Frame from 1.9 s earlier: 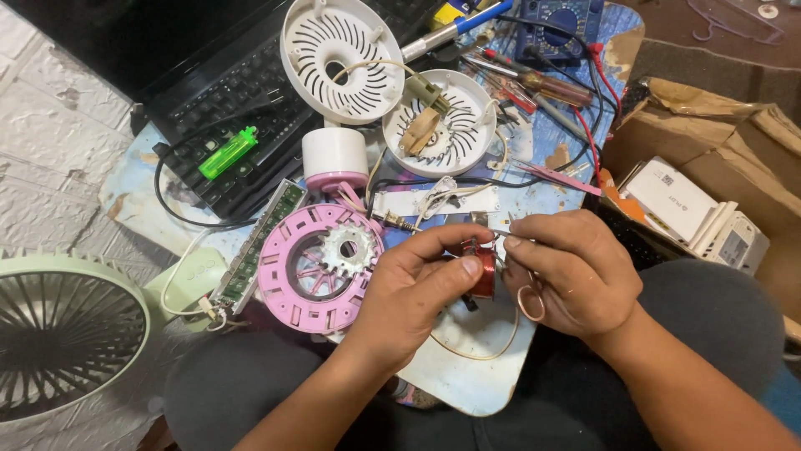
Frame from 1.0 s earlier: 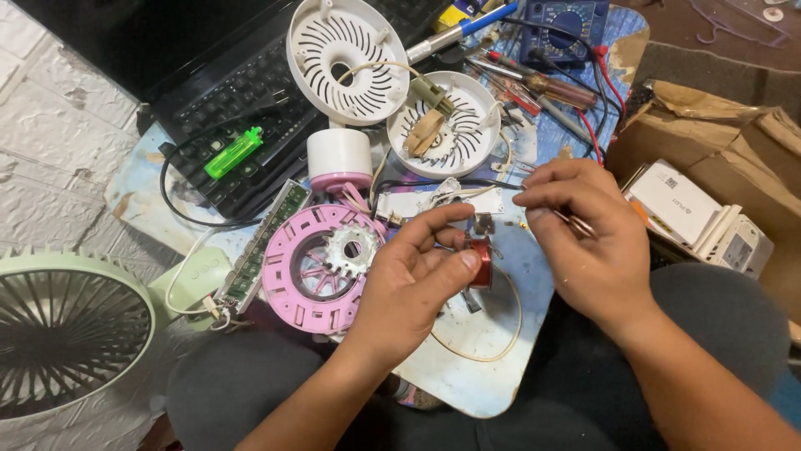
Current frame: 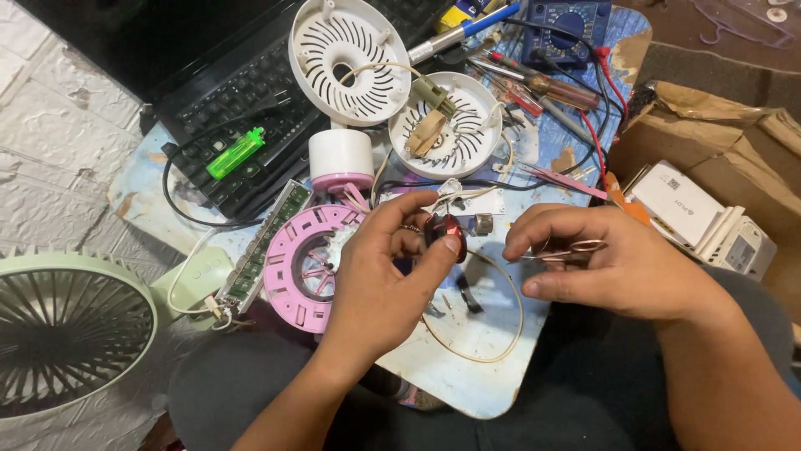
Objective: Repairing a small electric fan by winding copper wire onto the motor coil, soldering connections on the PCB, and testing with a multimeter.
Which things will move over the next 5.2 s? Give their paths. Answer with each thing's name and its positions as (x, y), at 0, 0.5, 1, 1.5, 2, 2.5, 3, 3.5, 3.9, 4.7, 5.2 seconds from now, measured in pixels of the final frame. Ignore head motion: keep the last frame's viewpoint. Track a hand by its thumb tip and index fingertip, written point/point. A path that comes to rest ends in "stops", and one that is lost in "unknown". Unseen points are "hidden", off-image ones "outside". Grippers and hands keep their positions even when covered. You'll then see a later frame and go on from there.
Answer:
copper wire motor coil on black bobbin: (444, 237) (440, 240) (454, 256) hidden hidden hidden hidden hidden hidden hidden hidden
small metal scissors: (561, 252) (578, 240) (568, 250) (561, 252) (554, 254) (557, 245) (556, 236) (554, 236) (569, 226) (554, 235) (531, 247)
left hand: (452, 240)/(439, 197) (453, 247)/(442, 211) (463, 271)/(454, 230) (461, 275)/(456, 240) (497, 285)/(483, 261) (471, 260)/(477, 262) (458, 247)/(467, 248) (452, 242)/(464, 243) (484, 311)/(488, 296) (464, 275)/(457, 276) (466, 262)/(460, 259)
right hand: (527, 292)/(508, 260) (527, 258)/(520, 267) (514, 267)/(509, 276) (507, 266)/(504, 274) (501, 265)/(495, 274) (503, 252)/(498, 263) (510, 243)/(500, 244) (509, 244)/(499, 243) (524, 232)/(516, 229) (513, 242)/(496, 236) (485, 257)/(469, 245)

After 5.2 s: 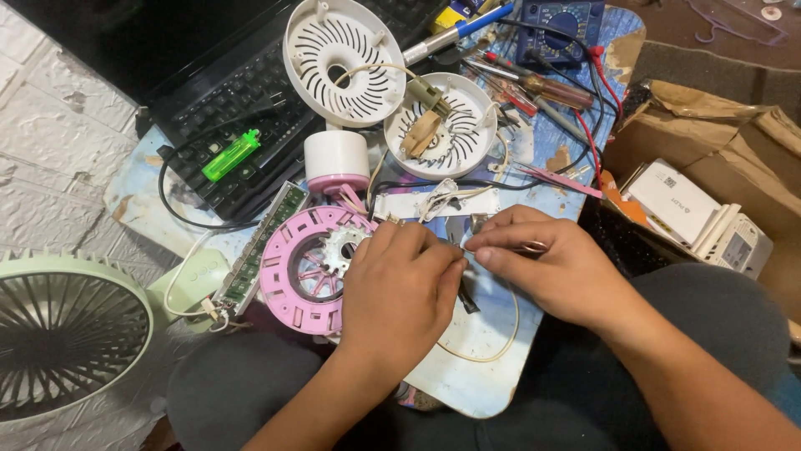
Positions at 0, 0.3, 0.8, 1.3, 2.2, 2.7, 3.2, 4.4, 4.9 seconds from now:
small metal scissors: (526, 247) (521, 254) (511, 275) (508, 284) (502, 287) (501, 287) stops
left hand: (461, 262)/(455, 259) (464, 267)/(458, 259) (469, 258)/(471, 244) (465, 260)/(468, 254) stops
right hand: (480, 256)/(464, 245) (474, 252)/(461, 250) (477, 261)/(458, 259) (472, 269)/(460, 270) (491, 270)/(493, 256) (490, 274)/(490, 259) (488, 269)/(488, 260) (476, 256)/(477, 253) (476, 263)/(480, 258)

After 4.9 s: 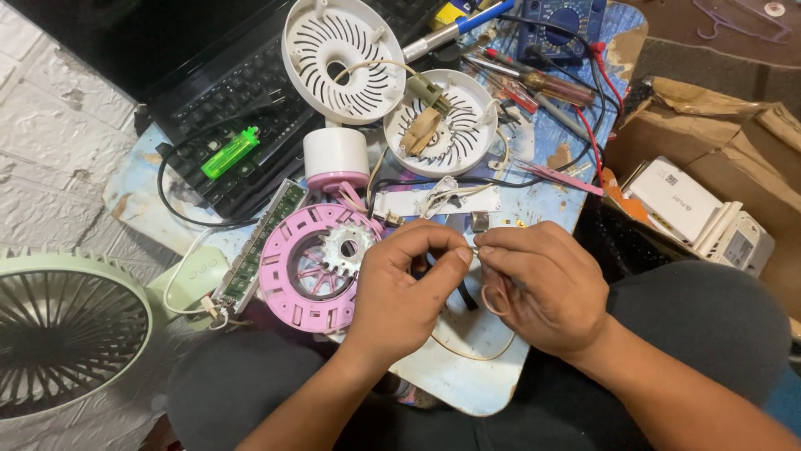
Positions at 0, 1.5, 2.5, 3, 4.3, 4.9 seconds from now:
small metal scissors: (493, 286) (506, 250) (490, 235) (518, 241) stops
left hand: (468, 251)/(468, 254) (465, 253)/(470, 256) (466, 253)/(474, 253) (423, 228)/(446, 212) (557, 216)/(521, 214) (584, 208)/(598, 202)
right hand: (474, 261)/(478, 256) (493, 227)/(489, 221) (509, 227)/(500, 219) (561, 193)/(564, 183) (634, 212)/(624, 206) (600, 185)/(583, 208)

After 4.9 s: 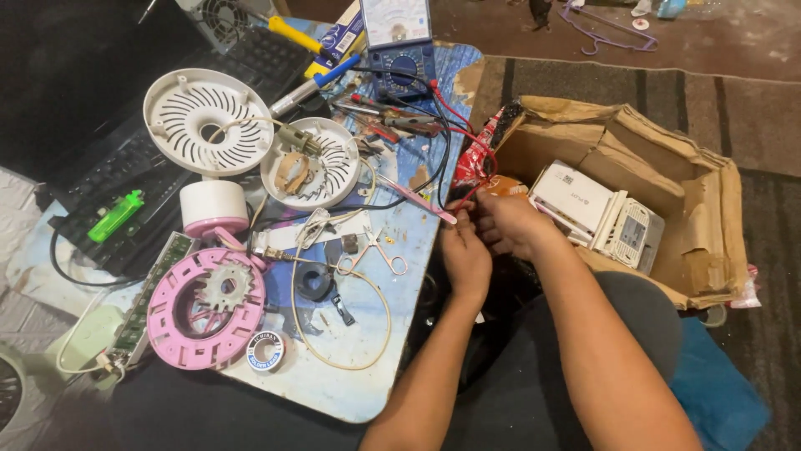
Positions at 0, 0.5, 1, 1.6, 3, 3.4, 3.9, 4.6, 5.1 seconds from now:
gray multimeter probe with red tip: hidden hidden (427, 135) (445, 157) (441, 107) (447, 99) (452, 126) (490, 102) (417, 193)
gray multimeter probe with black tip: hidden hidden hidden hidden (469, 90) (413, 81) (398, 113) (407, 190) (379, 252)
left hand: (462, 214)/(473, 206) (468, 224)/(482, 224) (512, 298)/(481, 256) (401, 140)/(409, 135) (370, 119)/(380, 120) (431, 74)/(416, 95) (417, 93)/(411, 82) (402, 168)/(416, 168) (366, 197)/(387, 178)
right hand: (476, 191)/(475, 214) (513, 108)/(465, 158) (454, 145)/(439, 149) (441, 163)/(439, 162) (498, 96)/(487, 105) (463, 103)/(449, 91) (453, 130)/(441, 136) (485, 111)/(482, 88) (397, 204)/(381, 189)

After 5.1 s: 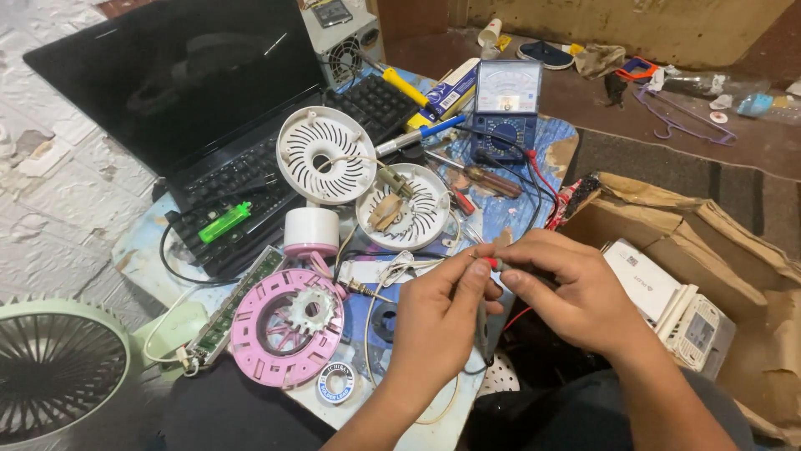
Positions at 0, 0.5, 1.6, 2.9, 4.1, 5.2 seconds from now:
copper wire motor coil on black bobbin: (386, 323) (386, 323) (386, 323) (404, 318) (398, 318) (405, 316)
gray multimeter probe with red tip: (523, 267) (506, 262) (531, 254) (516, 259) stops
gray multimeter probe with black tip: (482, 319) (478, 306) (523, 281) (519, 293) (516, 286) (512, 281)
left hand: (482, 265)/(499, 247) (457, 251)/(477, 243) (450, 287)/(474, 275) (415, 340)/(396, 289) (413, 336)/(392, 289) (404, 332)/(405, 290)
right hand: (508, 276)/(491, 256) (505, 274)/(512, 238) (500, 292)/(485, 254) (481, 303)/(475, 287) (484, 303)/(482, 281) (476, 292)/(472, 277)

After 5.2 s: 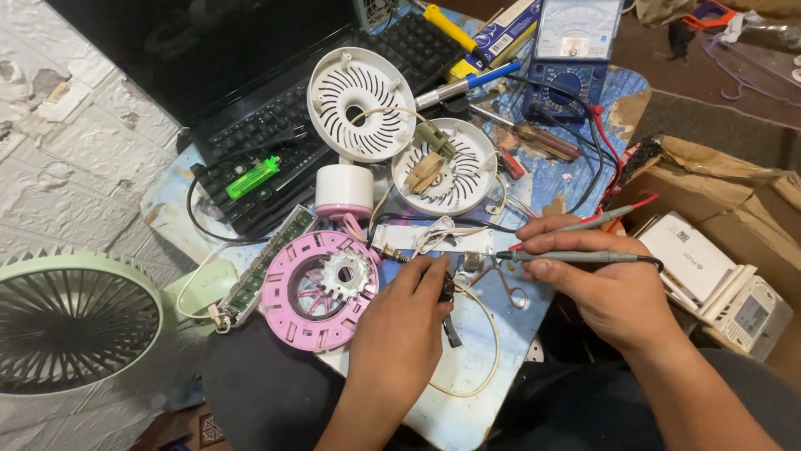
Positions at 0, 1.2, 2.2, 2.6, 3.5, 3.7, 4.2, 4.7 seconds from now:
gray multimeter probe with red tip: (576, 228) (587, 270) (560, 310) (559, 311) (560, 308) (565, 291) (536, 268) (512, 266)
gray multimeter probe with black tip: (573, 257) (585, 298) (556, 347) (555, 347) (543, 352) (541, 351) stops
left hand: (443, 303)/(444, 259) (487, 352)/(478, 325) (467, 331)/(474, 332) (469, 332)/(476, 337) (464, 336)/(473, 341) stops
right hand: (529, 267)/(525, 249) (550, 309)/(544, 290) (521, 354)/(516, 335) (518, 355)/(515, 337) (511, 320)/(514, 300) (504, 307)/(508, 287) (475, 289)/(474, 275) (469, 288)/(464, 287)

